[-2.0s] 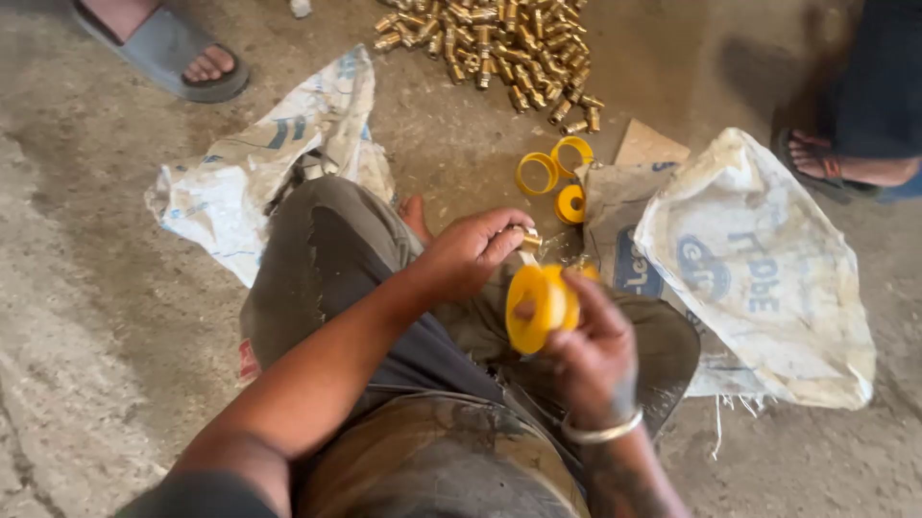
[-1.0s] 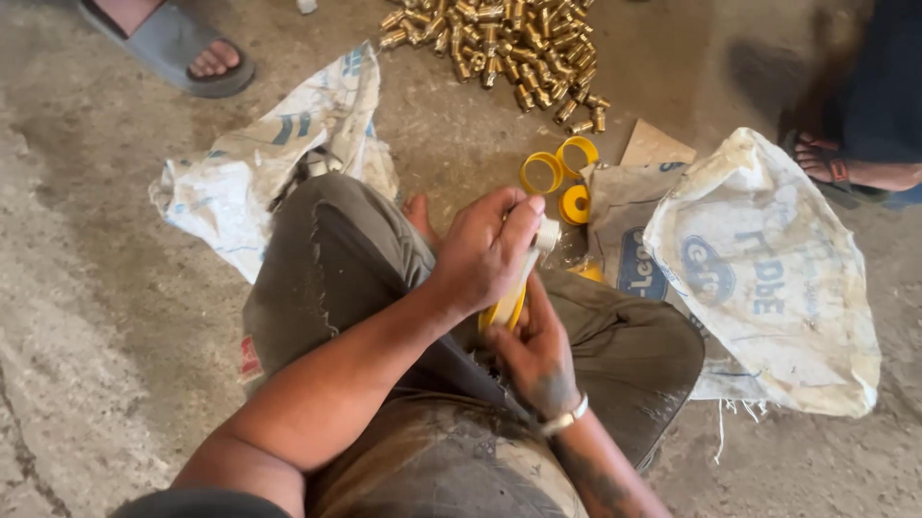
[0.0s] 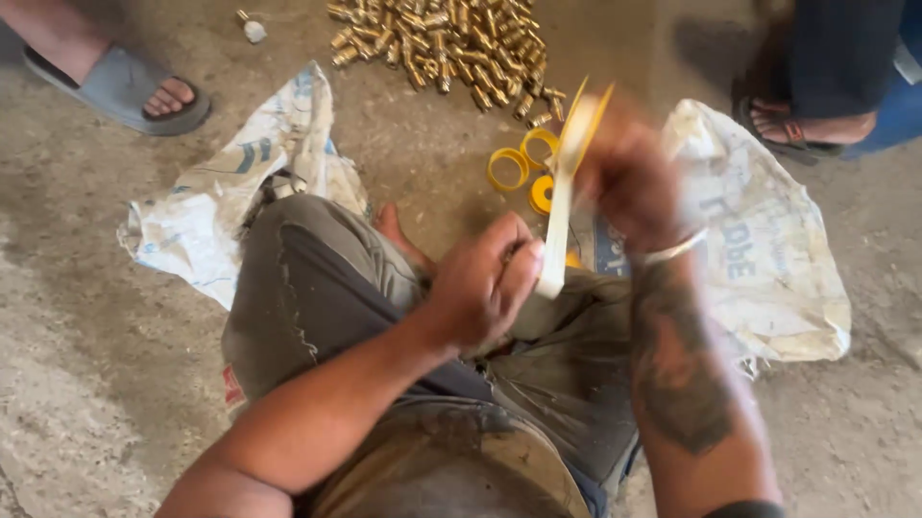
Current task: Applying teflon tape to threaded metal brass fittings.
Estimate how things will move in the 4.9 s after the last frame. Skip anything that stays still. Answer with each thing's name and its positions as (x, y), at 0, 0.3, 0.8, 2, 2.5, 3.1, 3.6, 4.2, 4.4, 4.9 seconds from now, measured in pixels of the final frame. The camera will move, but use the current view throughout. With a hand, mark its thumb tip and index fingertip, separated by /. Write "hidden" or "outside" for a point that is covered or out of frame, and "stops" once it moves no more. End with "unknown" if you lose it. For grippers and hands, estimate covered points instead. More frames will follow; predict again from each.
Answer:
yellow teflon tape spool: (583, 127) (512, 347) hidden (497, 294) (548, 205) (517, 279) (569, 189) (503, 251) (489, 271) (472, 293)
threaded brass fitting: (537, 273) (522, 223) (519, 246) (505, 237) (553, 266) (523, 239) (533, 256) (483, 260) (467, 258) (464, 255)
left hand: (537, 249)/(528, 258) (517, 195)/(510, 198) (509, 217)/(503, 227) (499, 210)/(494, 212) (554, 236)/(545, 240) (524, 208)/(513, 210) (536, 227)/(528, 234) (478, 276)/(483, 237) (467, 269)/(477, 257) (474, 261)/(463, 256)
right hand: (624, 141)/(598, 155) (514, 388)/(546, 288) (493, 322)/(494, 298) (495, 339)/(497, 257) (527, 264)/(531, 252) (508, 310)/(507, 245) (604, 221)/(570, 168) (490, 272)/(491, 226) (480, 267)/(477, 238) (475, 264)/(468, 262)

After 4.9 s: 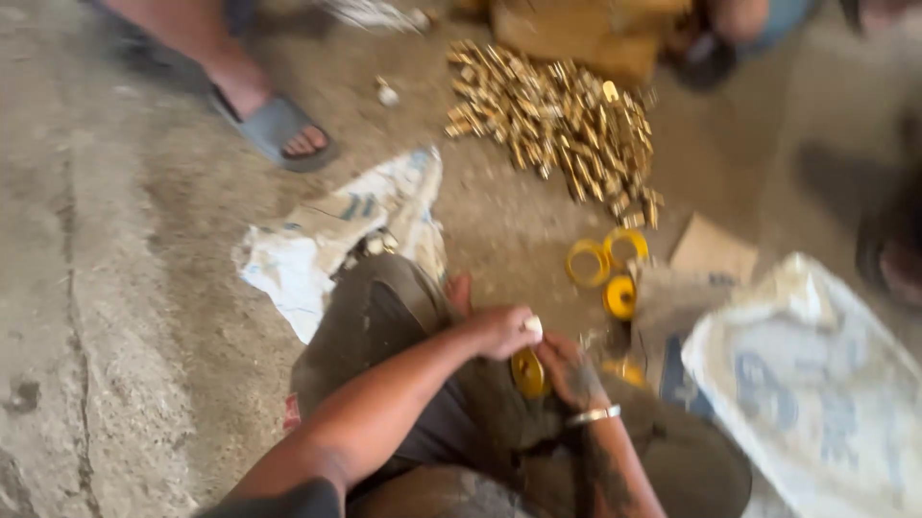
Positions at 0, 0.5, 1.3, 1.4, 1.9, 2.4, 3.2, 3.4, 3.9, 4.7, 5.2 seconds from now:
yellow teflon tape spool: (529, 373) (532, 387) (513, 445) (511, 451) (529, 440) (530, 397) (529, 363) (527, 365) (566, 351) (560, 432) (625, 343)
threaded brass fitting: (530, 329) (529, 333) (593, 335) (697, 358) hidden hidden (754, 371) (754, 371) hidden hidden hidden
threaded brass fitting: hidden hidden (608, 309) (608, 309) (608, 309) (581, 347) (543, 401) (520, 388) (563, 401) (546, 371) (556, 487)
left hand: (538, 340)/(528, 331) (535, 342)/(527, 339) (607, 360)/(608, 332) (713, 381)/(721, 345) (619, 253)/(620, 243) (551, 296)/(552, 290) (503, 388)/(522, 366) (501, 370)/(518, 349) (537, 374)/(548, 359) (570, 323)/(577, 316) (584, 385)/(588, 405)
right hand: (538, 343)/(532, 339) (539, 356)/(525, 353) (518, 443)/(512, 441) (511, 447)/(508, 440) (545, 433)/(535, 440) (546, 392)/(541, 399) (533, 373)/(526, 369) (527, 376)/(522, 378) (555, 386)/(552, 376) (574, 453)/(601, 389) (613, 397)/(664, 307)

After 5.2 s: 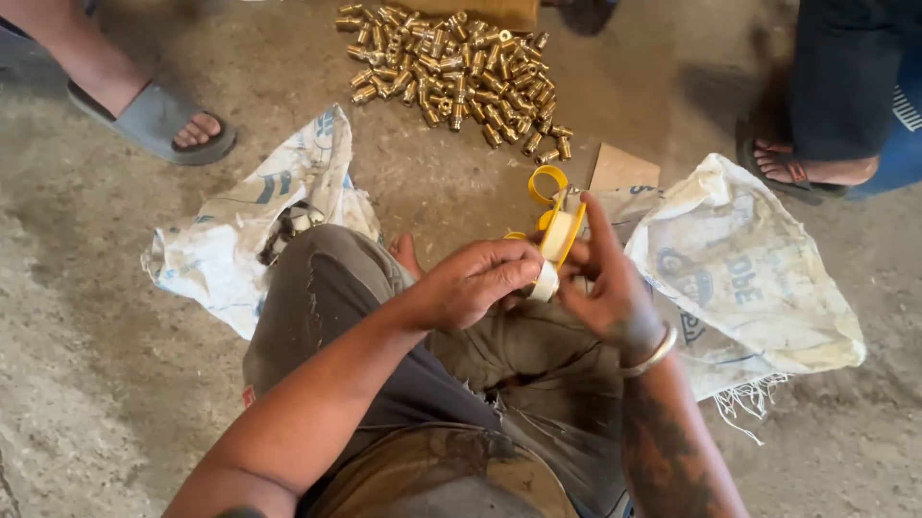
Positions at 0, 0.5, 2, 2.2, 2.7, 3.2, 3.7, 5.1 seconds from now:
yellow teflon tape spool: (562, 230) (538, 229) (597, 337) (610, 193) (671, 219) (680, 226) (616, 307) hidden
threaded brass fitting: (536, 279) (541, 270) (559, 269) (673, 322) (748, 340) (721, 332) (622, 292) (498, 318)
left hand: (534, 270)/(541, 291) (541, 252)/(532, 254) (535, 233)/(523, 236) (575, 270)/(562, 270) (581, 280)/(567, 284) (569, 277)/(558, 277) (543, 260)/(532, 259) (461, 333)/(450, 322)
right hand: (560, 279)/(587, 191) (521, 282)/(536, 232) (601, 372)/(627, 283) (625, 227)/(600, 210) (700, 266)/(659, 213) (735, 261)/(700, 184) (622, 348)/(634, 257) (463, 334)/(460, 335)

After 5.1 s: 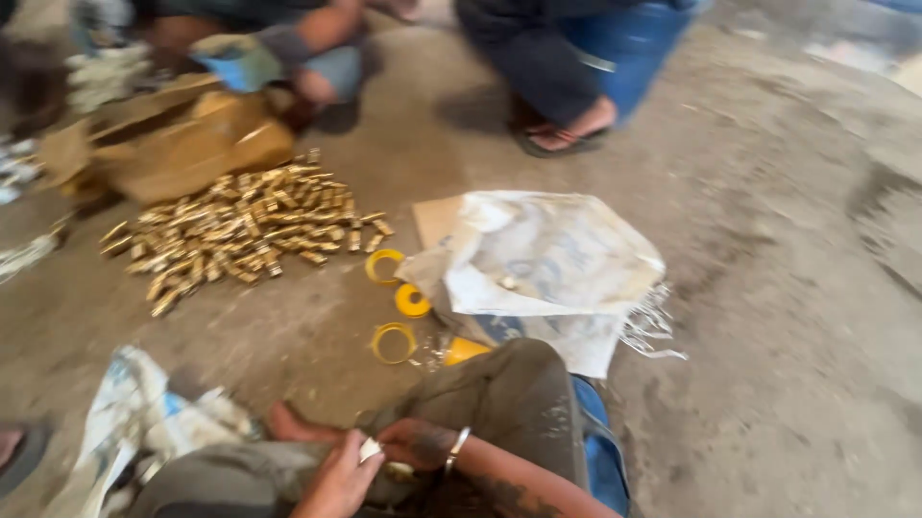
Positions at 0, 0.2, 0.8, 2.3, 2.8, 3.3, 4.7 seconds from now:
yellow teflon tape spool: hidden (393, 481) (394, 479) (402, 489) (416, 482) (427, 477) (341, 432)
threaded brass fitting: hidden hidden hidden hidden (221, 295) (296, 303) (329, 451)
left hand: (379, 454)/(364, 448) (374, 469)/(362, 459) (372, 437)/(361, 436) (286, 342)/(273, 332) (243, 307)/(243, 301) (298, 311)/(302, 299) (338, 466)/(332, 419)
right hand: (380, 454)/(379, 456) (375, 465)/(377, 463) (379, 442)/(366, 445) (399, 468)/(398, 480) unknown

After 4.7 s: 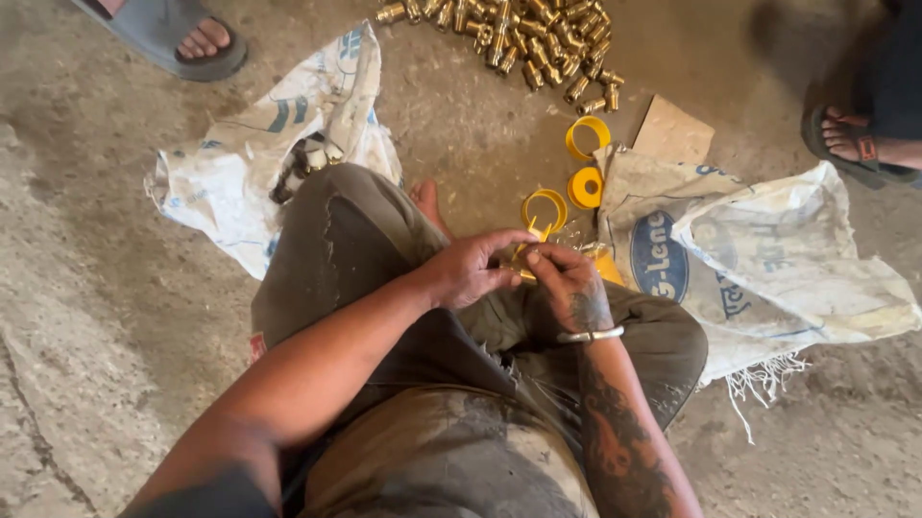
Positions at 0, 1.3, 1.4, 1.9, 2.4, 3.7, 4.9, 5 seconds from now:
yellow teflon tape spool: (530, 256) (563, 261) (567, 212) (555, 214) (503, 304) (660, 398) (720, 257) (593, 257)
threaded brass fitting: (516, 263) (524, 236) (528, 253) (528, 275) (525, 210) (577, 253) (603, 318) (614, 317)
left hand: (516, 280)/(534, 241) (519, 241)/(530, 235) (521, 250)/(535, 246) (523, 248)/(532, 265) (510, 188)/(511, 195) (580, 229)/(571, 224) (602, 292)/(593, 286) (619, 294)/(608, 290)
right hand: (531, 258)/(525, 255) (599, 262)/(577, 223) (618, 218)/(587, 176) (539, 249)/(598, 176) (504, 330)/(530, 260) (634, 468)/(687, 346) (742, 320)/(702, 260) (592, 309)/(578, 267)

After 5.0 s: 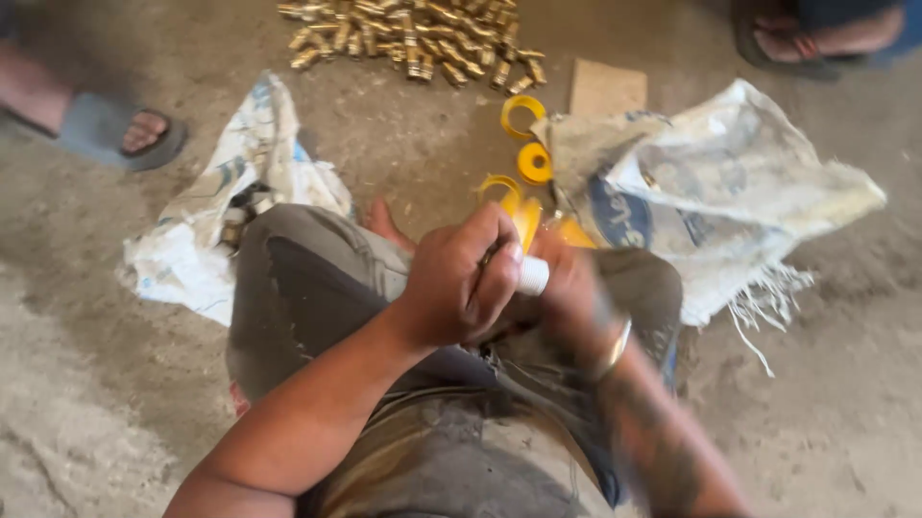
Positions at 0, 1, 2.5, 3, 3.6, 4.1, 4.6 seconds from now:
yellow teflon tape spool: (520, 223) (497, 200) (472, 304) hidden hidden (458, 357) (462, 378)
threaded brass fitting: (523, 272) (488, 262) (452, 267) (415, 208) hidden hidden hidden
left hand: (517, 249)/(513, 248) (473, 243)/(472, 244) (459, 274)/(445, 266) (426, 214)/(403, 197) (746, 247)/(750, 223) (483, 147)/(481, 144) (396, 123)/(392, 118)
right hand: (530, 273)/(514, 237) (522, 234)/(502, 189) (466, 301)/(462, 299) unknown

